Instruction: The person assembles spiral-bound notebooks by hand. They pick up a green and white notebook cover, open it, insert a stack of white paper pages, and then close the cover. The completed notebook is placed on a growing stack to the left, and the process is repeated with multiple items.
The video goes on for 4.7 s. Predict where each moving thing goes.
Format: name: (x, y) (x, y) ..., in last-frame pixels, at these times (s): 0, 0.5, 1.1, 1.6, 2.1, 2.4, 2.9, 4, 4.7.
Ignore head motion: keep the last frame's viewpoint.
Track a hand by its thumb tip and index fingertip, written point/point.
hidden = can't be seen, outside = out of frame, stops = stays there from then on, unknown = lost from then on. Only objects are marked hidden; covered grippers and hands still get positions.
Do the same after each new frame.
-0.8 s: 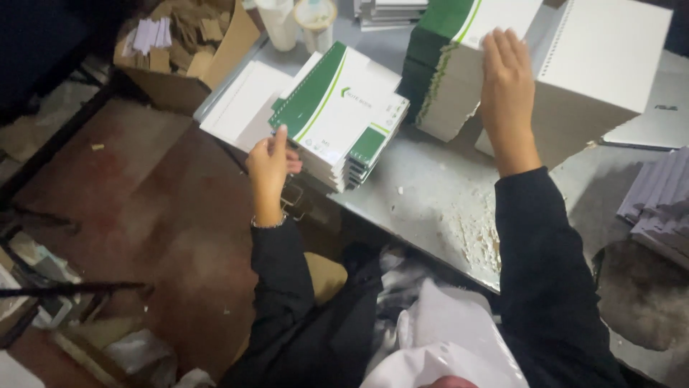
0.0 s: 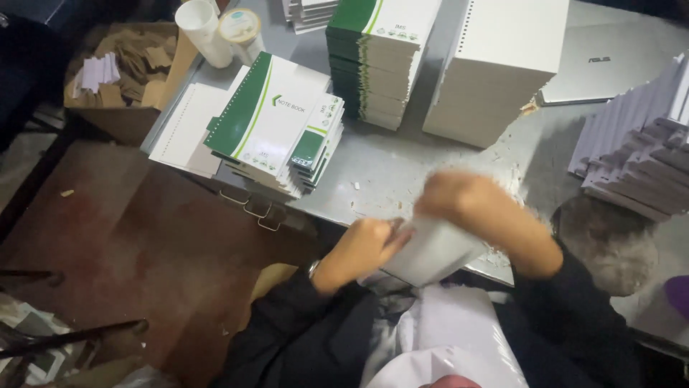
green and white front cover: (433, 248) (417, 183) (428, 183) (431, 187) stops
white punched back cover: (515, 22) (518, 19) (522, 216) stops
bundle of white printed pages: hidden hidden outside outside outside (655, 201) (492, 234) (529, 234) (531, 231)
left hand: (410, 236)/(400, 229) (400, 204)/(401, 194) (410, 212)/(407, 219) (406, 232)/(409, 240) (423, 234)/(433, 254) (457, 217)/(494, 264) (447, 219)/(450, 210) (498, 211)/(511, 186) (494, 200)/(501, 190)
right hand: (426, 196)/(417, 193) (524, 62)/(519, 69) (524, 269)/(513, 257) outside outside outside (576, 276)/(564, 244) (545, 261)/(554, 248) (546, 267)/(548, 266)

